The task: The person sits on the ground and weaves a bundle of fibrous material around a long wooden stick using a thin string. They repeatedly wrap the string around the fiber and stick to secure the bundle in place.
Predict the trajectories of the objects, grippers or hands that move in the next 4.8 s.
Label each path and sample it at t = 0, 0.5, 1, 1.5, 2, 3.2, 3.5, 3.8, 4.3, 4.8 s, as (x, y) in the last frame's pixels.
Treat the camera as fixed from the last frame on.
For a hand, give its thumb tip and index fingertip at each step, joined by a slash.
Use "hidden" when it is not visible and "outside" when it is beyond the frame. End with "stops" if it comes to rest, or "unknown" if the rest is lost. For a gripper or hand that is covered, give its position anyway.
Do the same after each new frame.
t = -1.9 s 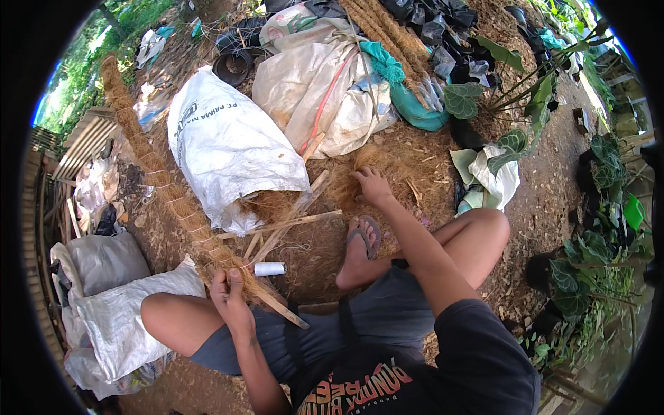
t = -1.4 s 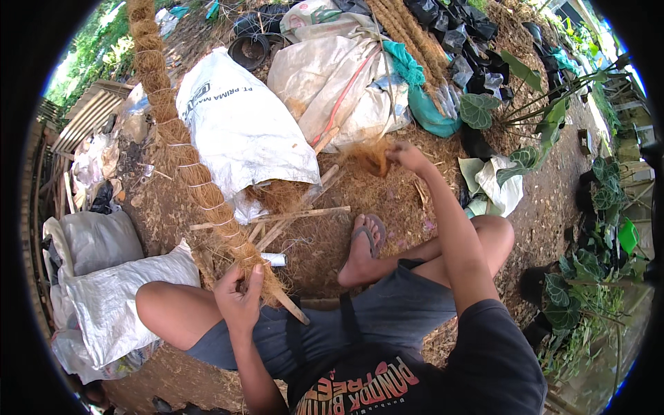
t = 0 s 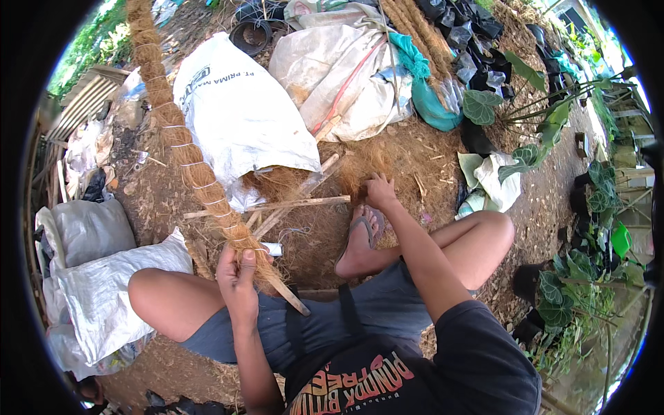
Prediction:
long wooden stick wrapped in coconut fiber: (189, 159) (234, 129) (346, 105) (310, 118) (355, 118) (283, 107) (286, 108) (279, 120) stops
clump of brown coconut fiber: (365, 172) (369, 158) (374, 167) (393, 148) (490, 123) (360, 229) (335, 213) (332, 217) (323, 217) (321, 213)
left hand: (250, 249)/(254, 241) (279, 214)/(287, 192) (344, 202)/(348, 188) (333, 190)/(339, 186) (342, 194)/(345, 188) (309, 168)/(317, 161) (316, 170)/(323, 166) (316, 180)/(319, 174) (307, 183)/(313, 177) (309, 186)/(313, 177)
right hand: (362, 202)/(364, 183) (395, 170)/(379, 152) (391, 161)/(383, 138) (424, 140)/(420, 124) (498, 114)/(489, 108) (377, 242)/(361, 211) (337, 217)/(332, 200) (334, 220)/(334, 205) (336, 219)/(334, 205) (327, 217)/(332, 204)

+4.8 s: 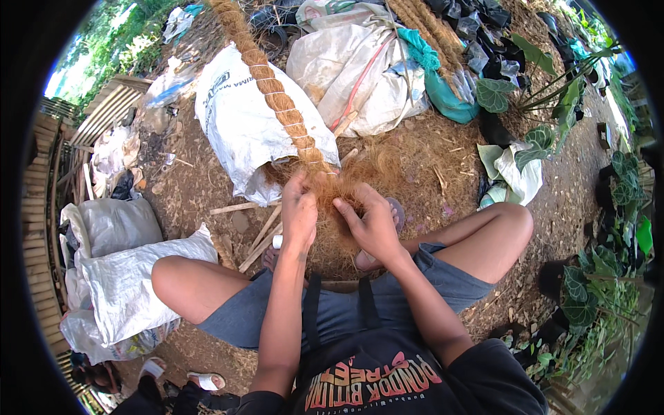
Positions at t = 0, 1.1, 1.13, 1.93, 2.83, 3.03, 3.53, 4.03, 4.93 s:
long wooden stick wrapped in coconut fiber: (289, 117) (291, 149) (290, 148) (242, 123) (215, 145) (215, 147) (230, 141) (224, 143) (203, 167)
clump of brown coconut fiber: (334, 199) (333, 248) (334, 249) (312, 251) (298, 262) (298, 261) (303, 261) (302, 261) (285, 257)
clump of brown coconut fiber: hidden hidden hidden (376, 166) (356, 159) (355, 175) (390, 166) (394, 160) (389, 170)
left hand: (322, 174)/(327, 166) (340, 236)/(327, 207) (338, 232)/(327, 208) (301, 227)/(292, 211) (290, 248)/(282, 234) (290, 248)/(281, 233) (294, 245)/(286, 230) (292, 245)/(285, 232) (264, 233)/(257, 216)
right hand: (340, 203)/(345, 191) (332, 237)/(333, 227) (332, 238)/(332, 227) (382, 176)/(391, 147) (368, 161)/(363, 150) (364, 178)/(351, 163) (399, 165)/(407, 158) (385, 176)/(405, 155) (400, 188)/(390, 177)

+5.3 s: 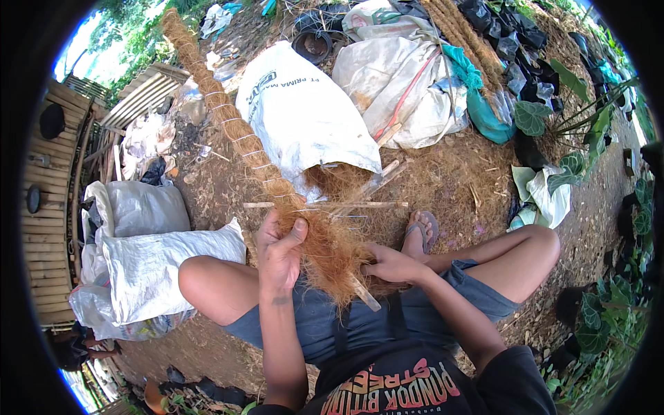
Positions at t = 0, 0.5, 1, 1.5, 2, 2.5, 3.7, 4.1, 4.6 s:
long wooden stick wrapped in coconut fiber: (252, 154) (269, 143) (275, 143) (292, 141) (313, 157) (316, 165) (324, 167) (315, 153) (317, 157)
clump of brown coconut fiber: (351, 252) (340, 220) (345, 224) (351, 230) (359, 244) (367, 251) (360, 256) (355, 255) (354, 259)
left hand: (304, 223)/(297, 199) (318, 221)/(315, 199) (327, 225)/(324, 207) (340, 226)/(337, 211) (355, 235)/(352, 223) (359, 246)/(356, 230) (357, 232)/(351, 222) (352, 227)/(345, 223) (349, 229)/(343, 226)
right hand: (361, 269)/(350, 253) (334, 226)/(327, 211) (353, 235)/(340, 217) (360, 228)/(345, 218) (358, 254)/(356, 232) (360, 265)/(369, 213) (368, 242)/(372, 237) (366, 240)/(368, 233) (361, 247)/(361, 233)

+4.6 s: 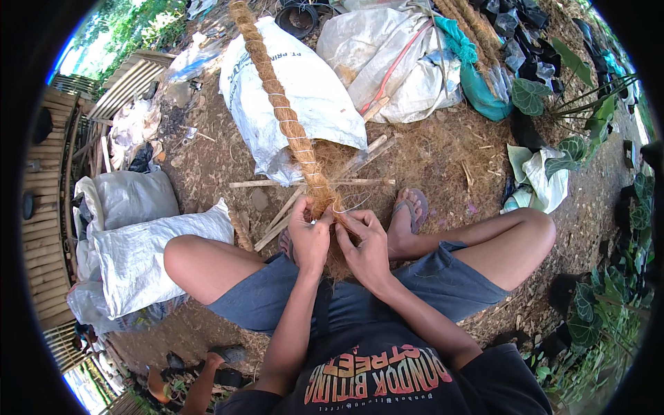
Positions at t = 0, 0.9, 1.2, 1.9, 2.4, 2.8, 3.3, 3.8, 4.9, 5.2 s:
long wooden stick wrapped in coconut fiber: (295, 135) (309, 139) (308, 140) (321, 141) (350, 135) (343, 137) (349, 135) (346, 134) (337, 107) (331, 97)
clump of brown coconut fiber: (335, 241) (329, 240) (337, 246) (339, 240) (344, 228) (346, 223) (357, 222) (362, 224) (349, 219) (336, 223)
left hand: (330, 209)/(323, 207) (337, 220)/(331, 206) (341, 222)/(331, 207) (342, 220)/(335, 201) (352, 264)/(337, 245) (352, 236)/(338, 222) (365, 217)/(346, 206) (362, 210)/(361, 207) (331, 190)/(341, 185) (318, 189)/(331, 188)
right hand: (342, 229)/(342, 214) (336, 252)/(345, 212) (357, 250)/(344, 215) (343, 231)/(344, 225) (353, 229)/(355, 228) (354, 229)/(352, 226) (361, 225)/(360, 214) (365, 232)/(366, 218) (423, 194)/(416, 203) (414, 189)/(409, 199)

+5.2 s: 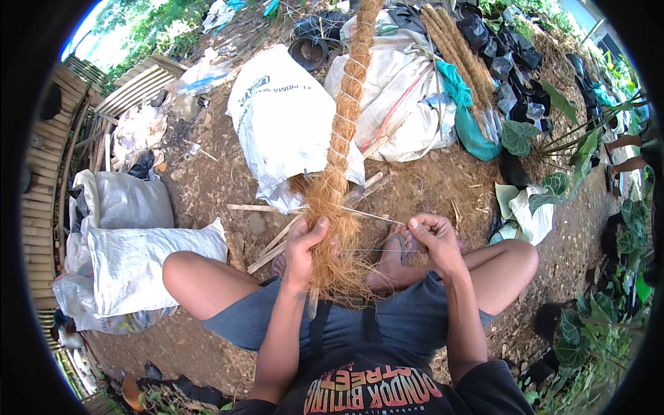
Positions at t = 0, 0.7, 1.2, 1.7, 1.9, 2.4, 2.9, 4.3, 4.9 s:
long wooden stick wrapped in coconut fiber: (342, 135) (341, 107) (332, 105) (335, 110) (337, 108) (348, 112) (367, 123) (358, 121) (345, 117)
clump of brown coconut fiber: (337, 249) (319, 224) (318, 226) (314, 229) (313, 227) (320, 234) (335, 234) (328, 234) (314, 240)
left hand: (324, 217)/(335, 217) (307, 194)/(309, 182) (308, 193)/(318, 186) (308, 192)/(316, 184) (310, 193)/(317, 184) (317, 199)/(308, 181) (336, 207)/(317, 204) (305, 200)/(319, 195) (291, 202)/(309, 202)
right hand: (409, 222)/(403, 232) (343, 200)/(349, 183) (327, 198)/(325, 195) (331, 218)/(332, 194) (325, 210)/(330, 189) (325, 201)/(322, 196) (339, 205)/(329, 207) (324, 217)/(338, 206) (341, 211)/(332, 209)

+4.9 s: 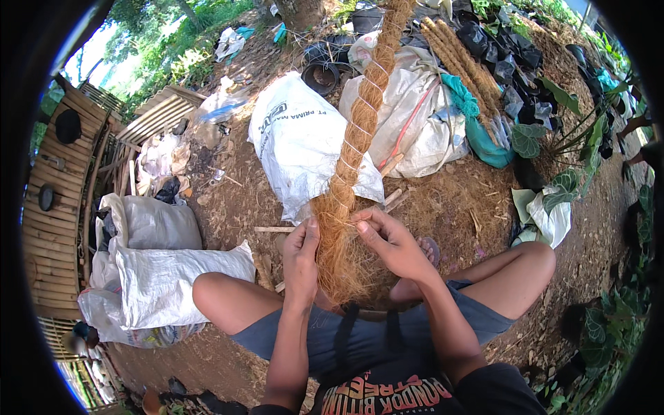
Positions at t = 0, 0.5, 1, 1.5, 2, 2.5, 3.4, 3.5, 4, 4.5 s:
long wooden stick wrapped in coconut fiber: (357, 140) (428, 136) (395, 150) (353, 181) (347, 186) (349, 191) (338, 184) (338, 185) (332, 189) (331, 195)
clump of brown coconut fiber: (336, 254) (350, 265) (350, 283) (367, 299) (364, 307) (360, 310) (355, 307) (355, 306) (351, 301) (347, 304)
left hand: (313, 221)/(330, 220) (337, 234)/(351, 237) (348, 247)/(365, 250) (362, 294)/(351, 258) (371, 303)/(353, 268) (352, 295)/(351, 282) (348, 289)/(363, 278) (346, 284)/(362, 272) (339, 281)/(351, 269) (330, 276)/(347, 277)
right hand: (359, 226)/(351, 225) (364, 236)/(358, 222) (366, 250)/(361, 251) (365, 269)/(362, 266) (362, 268)/(361, 267) (364, 271)/(363, 269) (368, 262)/(356, 256) (371, 260)/(361, 255) (380, 265)/(381, 270) (383, 266)/(383, 280)

